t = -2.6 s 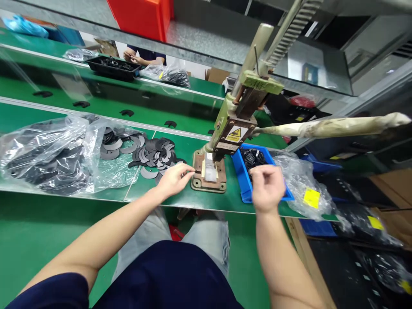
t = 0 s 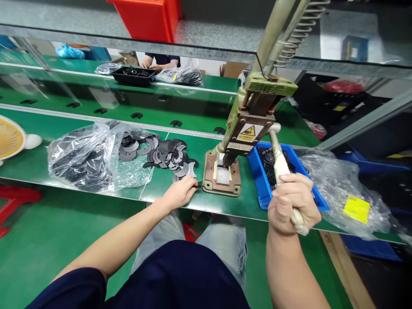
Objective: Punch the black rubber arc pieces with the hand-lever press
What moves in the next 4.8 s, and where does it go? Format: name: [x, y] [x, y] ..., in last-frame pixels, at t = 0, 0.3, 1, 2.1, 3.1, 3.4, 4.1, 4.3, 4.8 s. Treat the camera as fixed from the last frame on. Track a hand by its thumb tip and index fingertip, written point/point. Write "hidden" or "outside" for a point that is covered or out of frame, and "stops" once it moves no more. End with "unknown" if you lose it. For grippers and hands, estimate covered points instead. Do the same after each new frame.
black rubber arc piece: [196, 184] [205, 168] [219, 161] [222, 169] stops
gray-black rubber arc piece: hidden hidden hidden hidden [174, 166] [189, 168] [208, 165] [213, 165] [214, 166]
left hand: [197, 187]/[197, 187] [205, 167]/[201, 169] [226, 164]/[221, 163] [214, 159]/[214, 161] [176, 168]/[175, 162] [188, 180]/[193, 178] [212, 164]/[208, 165] [219, 163]/[217, 163] [220, 164]/[215, 166]

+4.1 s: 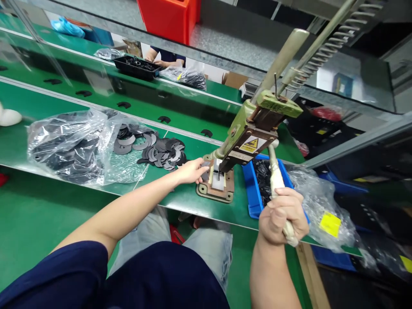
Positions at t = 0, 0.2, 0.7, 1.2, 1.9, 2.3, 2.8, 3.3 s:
cream-wrapped press lever: [277, 183] [278, 184] [278, 183] [277, 183] [367, 152] stops
black rubber arc piece: [218, 174] [218, 174] [218, 174] [218, 174] [209, 178] [210, 196] [205, 192] [210, 191]
gray-black rubber arc piece: [205, 169] [210, 169] [211, 170] [211, 171] [200, 180] [201, 191] [201, 198] [207, 200]
left hand: [209, 168]/[205, 169] [216, 168]/[213, 167] [217, 169]/[211, 171] [216, 168]/[208, 171] [206, 172]/[195, 179] [209, 188]/[196, 195] [206, 189]/[196, 190] [214, 197]/[208, 190]
right hand: [278, 207]/[273, 215] [277, 208]/[273, 215] [280, 208]/[274, 216] [279, 208]/[272, 217] [239, 182]/[248, 173] [210, 195]/[208, 198] [207, 198]/[207, 197] [215, 203]/[212, 198]

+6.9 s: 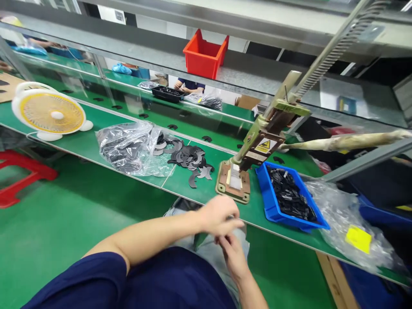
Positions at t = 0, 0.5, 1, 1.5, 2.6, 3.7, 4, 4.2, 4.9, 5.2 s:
cream-wrapped press lever: [344, 142] [344, 142] [344, 142] [344, 142] [344, 142] [344, 142] [350, 147] [348, 145] [290, 178] [288, 177]
small black clip: hidden hidden hidden [287, 193] [241, 188] [237, 182] [238, 173] stops
left hand: [242, 228]/[234, 220] [196, 188]/[190, 178] [196, 189]/[191, 180] [201, 181]/[199, 172] [237, 194]/[232, 197] [230, 185]/[230, 186] [231, 175]/[232, 177] [230, 175]/[232, 178] [213, 166]/[216, 165] [196, 183]/[190, 176]
right hand: [215, 238]/[211, 238] [299, 211]/[300, 209] [284, 200]/[285, 197] [291, 196]/[290, 195] [239, 199]/[235, 192] [253, 189]/[253, 184] [340, 156]/[353, 137] [352, 137]/[344, 144] [293, 197]/[284, 204] [291, 196]/[287, 205]

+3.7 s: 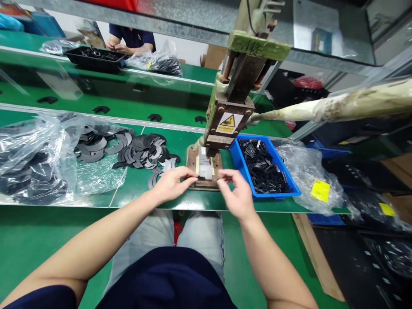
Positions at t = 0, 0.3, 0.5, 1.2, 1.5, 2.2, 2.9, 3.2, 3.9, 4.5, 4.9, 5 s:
cream-wrapped press lever: [335, 107] [359, 102] [369, 100] [264, 165] [264, 163] stops
small black clip: [200, 178] [203, 161] [205, 160] [203, 160] [203, 160] hidden hidden hidden hidden hidden hidden hidden
black rubber arc piece: hidden hidden hidden hidden [153, 179] [197, 163] [205, 158] [205, 163] stops
gray-black rubber arc piece: hidden hidden hidden hidden hidden hidden hidden hidden [170, 166] [170, 163] [183, 170] [183, 164]
left hand: [196, 178]/[197, 178] [198, 162]/[200, 163] [197, 162]/[202, 163] [173, 157]/[178, 154] [157, 183]/[149, 176] [200, 158]/[194, 158] [207, 161]/[203, 158] [202, 155]/[199, 156] [171, 173]/[166, 166] [174, 166]/[172, 165] [188, 169]/[180, 174] [190, 162]/[182, 167]
right hand: [222, 179]/[222, 172] [343, 123]/[364, 78] [396, 77]/[359, 97] [267, 195]/[257, 199] [266, 194]/[261, 197] [266, 194]/[261, 199] [269, 195]/[261, 200] [266, 195]/[260, 200] stops

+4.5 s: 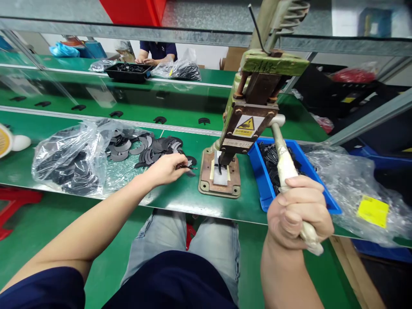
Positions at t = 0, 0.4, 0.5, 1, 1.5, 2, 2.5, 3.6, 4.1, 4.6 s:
cream-wrapped press lever: [288, 172] [288, 171] [288, 171] [289, 172] [301, 172] [381, 106] stops
black rubber arc piece: [220, 168] [220, 168] [220, 168] [220, 168] [220, 168] [213, 177] [214, 192] [220, 196] hidden hidden
gray-black rubber arc piece: [185, 167] [197, 174] [198, 168] [212, 164] [212, 167] [203, 178] [203, 189] [213, 196] hidden hidden
left hand: [188, 170]/[186, 168] [201, 174]/[194, 178] [204, 167]/[196, 171] [217, 162]/[212, 165] [216, 162]/[209, 166] [211, 173]/[199, 180] [208, 184]/[198, 194] [208, 200]/[212, 198] [196, 196]/[197, 191] [196, 195]/[198, 192]
right hand: [288, 210]/[285, 215] [288, 210]/[285, 216] [289, 210]/[286, 216] [292, 211]/[286, 217] [324, 205]/[309, 205] [237, 183]/[244, 172] [210, 191]/[209, 190] [228, 196]/[221, 192] [291, 138]/[290, 142] unknown

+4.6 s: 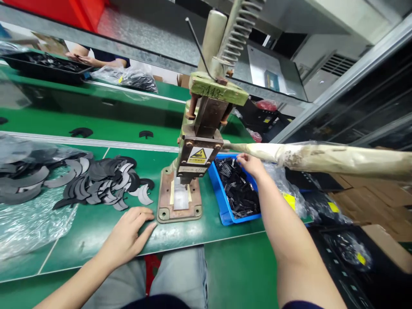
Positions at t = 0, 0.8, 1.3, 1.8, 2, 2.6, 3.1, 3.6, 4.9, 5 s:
cream-wrapped press lever: [319, 158] [319, 158] [319, 158] [319, 158] [319, 158] [306, 145] [262, 198] [234, 191] [235, 198] [236, 198]
small black clip: hidden [242, 179] [137, 260] [144, 267] [140, 255] [169, 195] [171, 193] [169, 191] hidden hidden
black rubber arc piece: hidden hidden hidden hidden hidden hidden hidden [127, 173] [171, 184] [174, 183]
left hand: [153, 224]/[155, 220] [151, 225]/[152, 221] [157, 244]/[161, 233] [163, 246]/[161, 246] [164, 235]/[161, 226] [175, 186]/[176, 187] [175, 186]/[179, 186] [134, 177]/[135, 172] [179, 185]/[167, 184] [181, 185]/[170, 183]

